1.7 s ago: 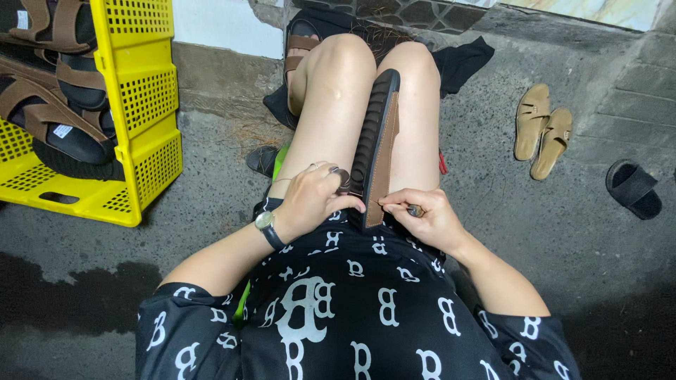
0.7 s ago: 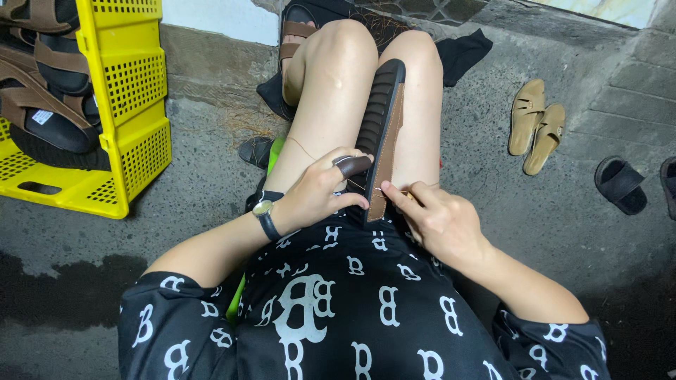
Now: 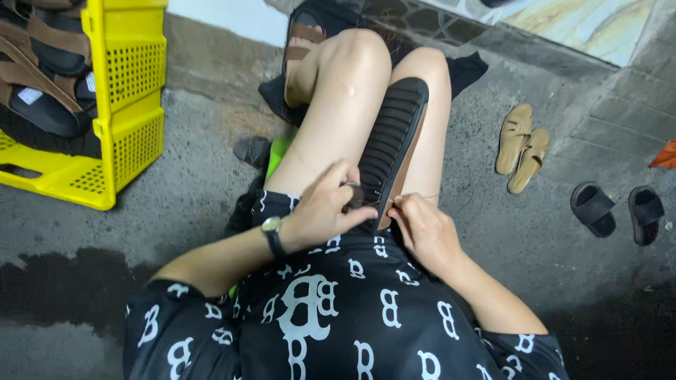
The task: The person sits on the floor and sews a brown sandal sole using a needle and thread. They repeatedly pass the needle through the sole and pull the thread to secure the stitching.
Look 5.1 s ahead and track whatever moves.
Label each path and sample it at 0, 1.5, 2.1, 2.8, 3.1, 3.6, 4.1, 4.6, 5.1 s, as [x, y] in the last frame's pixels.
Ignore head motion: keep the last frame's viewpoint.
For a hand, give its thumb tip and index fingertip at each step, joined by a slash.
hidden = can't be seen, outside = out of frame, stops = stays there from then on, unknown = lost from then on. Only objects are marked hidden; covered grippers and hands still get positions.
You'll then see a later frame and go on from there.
wooden-handled sewing awl: [399, 207] [416, 232] [419, 222] [422, 211] [426, 216] [414, 208] [417, 203] [417, 202] [396, 199]
brown sewing thread: [368, 201] [394, 214] [420, 222] [363, 177] [368, 192] [365, 191] [363, 185] [364, 187] [373, 191]
left hand: [375, 214]/[363, 199] [392, 225]/[394, 217] [403, 229]/[400, 201] [337, 136]/[347, 156] [344, 163]/[355, 178] [370, 201]/[342, 183] [347, 178]/[355, 147] [376, 205]/[381, 168] [381, 209]/[375, 180]
right hand: [389, 214]/[395, 205] [394, 229]/[396, 214] [459, 240]/[460, 232] [403, 209]/[398, 206] [400, 212]/[397, 211] [389, 204]/[387, 203] [407, 212]/[397, 193] [406, 210]/[395, 195] [390, 206]/[396, 199]

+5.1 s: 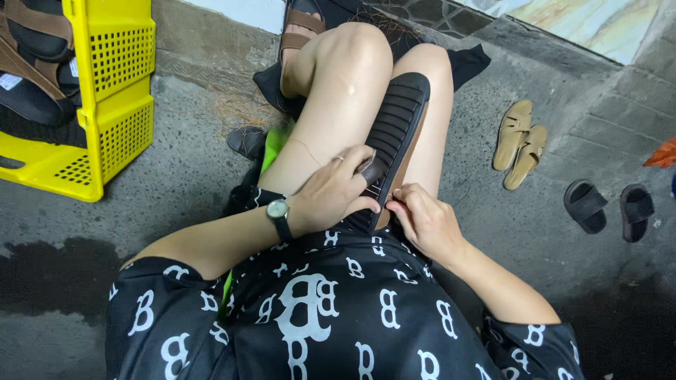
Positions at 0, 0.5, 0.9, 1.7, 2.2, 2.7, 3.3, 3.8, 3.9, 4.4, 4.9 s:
wooden-handled sewing awl: [395, 197] [433, 207] [469, 216] [442, 222] [426, 225] [418, 209] [419, 199] [408, 199] hidden hidden hidden
brown sewing thread: [372, 190] [373, 192] [407, 202] [389, 212] [388, 206] [363, 186] [365, 180] [365, 181] [367, 179] [377, 188] [373, 183]
left hand: [380, 208]/[374, 178] [370, 199]/[370, 173] [391, 208]/[382, 193] [370, 204]/[341, 183] [363, 155]/[380, 172] [369, 201]/[346, 172] [375, 194]/[379, 149] [378, 196]/[385, 159] [381, 195]/[385, 159] [388, 203]/[381, 162] [387, 203]/[389, 166]
right hand: [389, 205]/[395, 197] [388, 208]/[392, 192] [455, 224]/[433, 205] [518, 193]/[516, 183] [400, 225]/[397, 218] [393, 207]/[388, 201] [410, 209]/[396, 188] [404, 206]/[392, 188] [395, 201]/[387, 184] [399, 207]/[400, 188] [405, 201]/[400, 187]

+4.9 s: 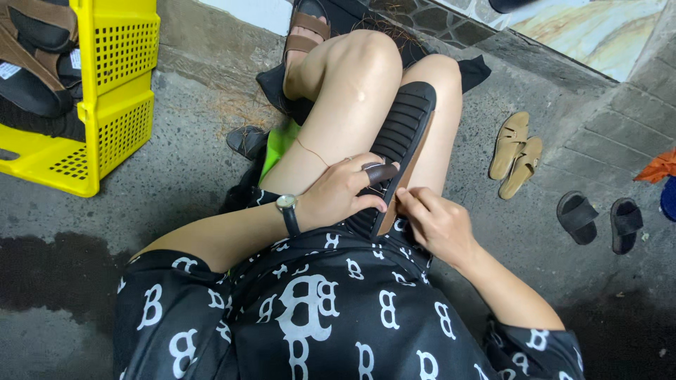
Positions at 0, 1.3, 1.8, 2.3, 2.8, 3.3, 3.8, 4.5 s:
wooden-handled sewing awl: hidden [433, 226] [575, 218] [432, 222] [431, 213] [428, 207] [425, 201] hidden
brown sewing thread: [376, 190] [405, 220] [455, 207] [396, 203] [390, 200] [349, 163] [372, 182] [378, 187]
left hand: [389, 210]/[392, 174] [402, 208]/[389, 212] [394, 237]/[374, 202] [364, 142]/[384, 160] [374, 203]/[367, 182] [325, 121]/[309, 123] [382, 204]/[393, 158] [385, 207]/[380, 171]
right hand: [407, 209]/[402, 195] [428, 238]/[410, 224] [583, 214]/[569, 195] [407, 219]/[404, 212] [405, 209]/[402, 205] [415, 211]/[413, 194] [418, 211]/[404, 193] [398, 205]/[404, 195]

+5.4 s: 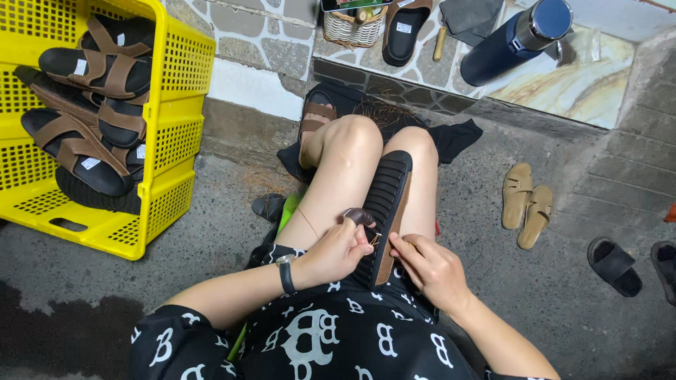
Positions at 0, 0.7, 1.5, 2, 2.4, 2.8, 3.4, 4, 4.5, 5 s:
wooden-handled sewing awl: hidden hidden [418, 267] [418, 279] [418, 268] [418, 258] [418, 242] [424, 249] [426, 253] [417, 246]
brown sewing thread: [375, 237] [405, 241] [395, 259] [412, 246] [471, 240] [410, 242] [397, 243] [364, 223] stops
left hand: [372, 246]/[365, 234] [390, 252]/[394, 235] [389, 264]/[394, 254] [402, 269]/[395, 260] [385, 255]/[382, 223] [385, 251]/[382, 220] [381, 246]/[377, 224] [351, 209]/[342, 180] [362, 223]/[365, 227] [367, 243]/[348, 225]
right hand: [398, 254]/[393, 241] [440, 265]/[420, 245] [400, 265]/[400, 264] [400, 277]/[397, 274] [595, 265]/[621, 242] [468, 242]/[473, 231] [395, 229]/[395, 214] [399, 241]/[395, 235] [399, 245]/[393, 240] [393, 240]/[387, 237]

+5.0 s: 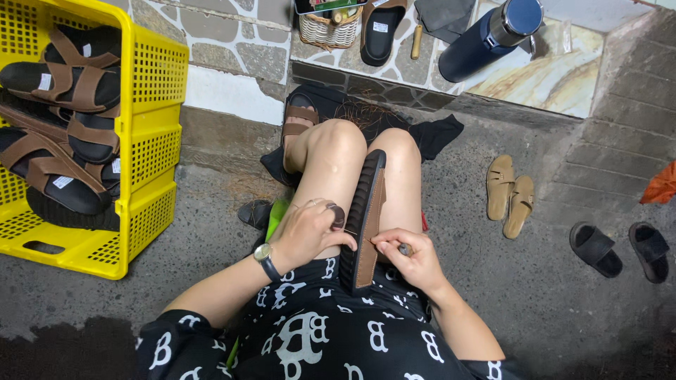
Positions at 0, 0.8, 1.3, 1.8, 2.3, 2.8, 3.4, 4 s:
wooden-handled sewing awl: [404, 249] [401, 244] [399, 241] [399, 244] [385, 240] [384, 241] [384, 240] [411, 255]
brown sewing thread: [352, 232] [352, 232] [347, 232] [353, 232] [358, 235] [367, 239] [363, 239] [371, 244]
left hand: [353, 249]/[333, 232] [353, 241]/[358, 201] [365, 260]/[363, 204] [365, 252]/[369, 210] [366, 253]/[360, 221] [363, 239]/[367, 227] [366, 240]/[363, 236] [377, 255]/[372, 251]
right hand: [379, 244]/[373, 241] [396, 259]/[388, 238] [392, 251]/[378, 238] [395, 252]/[382, 238] [381, 249]/[385, 237] [383, 248]/[387, 236] [395, 254]/[383, 241] [387, 266]/[391, 237]

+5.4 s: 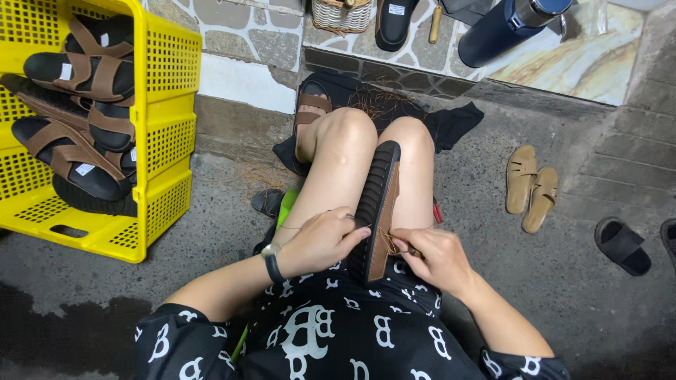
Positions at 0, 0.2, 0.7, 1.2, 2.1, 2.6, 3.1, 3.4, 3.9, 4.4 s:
wooden-handled sewing awl: [412, 250] [409, 235] [419, 247] [417, 240] [413, 228] [406, 226] hidden hidden hidden [393, 226]
brown sewing thread: [389, 243] [389, 233] [383, 234] [360, 220] [360, 214] [367, 217] [370, 220] [371, 220] [367, 219] [372, 222]
left hand: [368, 233]/[349, 242] [365, 212]/[366, 226] [337, 192]/[357, 209] [366, 236]/[342, 219] [370, 234]/[372, 191] [379, 237]/[380, 197] [378, 241]/[382, 203] [379, 240]/[381, 202] [375, 240]/[375, 202] [368, 225]/[373, 210]
right hand: [398, 244]/[389, 231] [394, 225]/[387, 211] [397, 241]/[393, 238] [394, 233]/[388, 230] [408, 239]/[391, 221] [409, 238]/[397, 224] [395, 237]/[390, 220] [405, 237]/[395, 221] [395, 232]/[389, 220] [394, 235]/[396, 223]

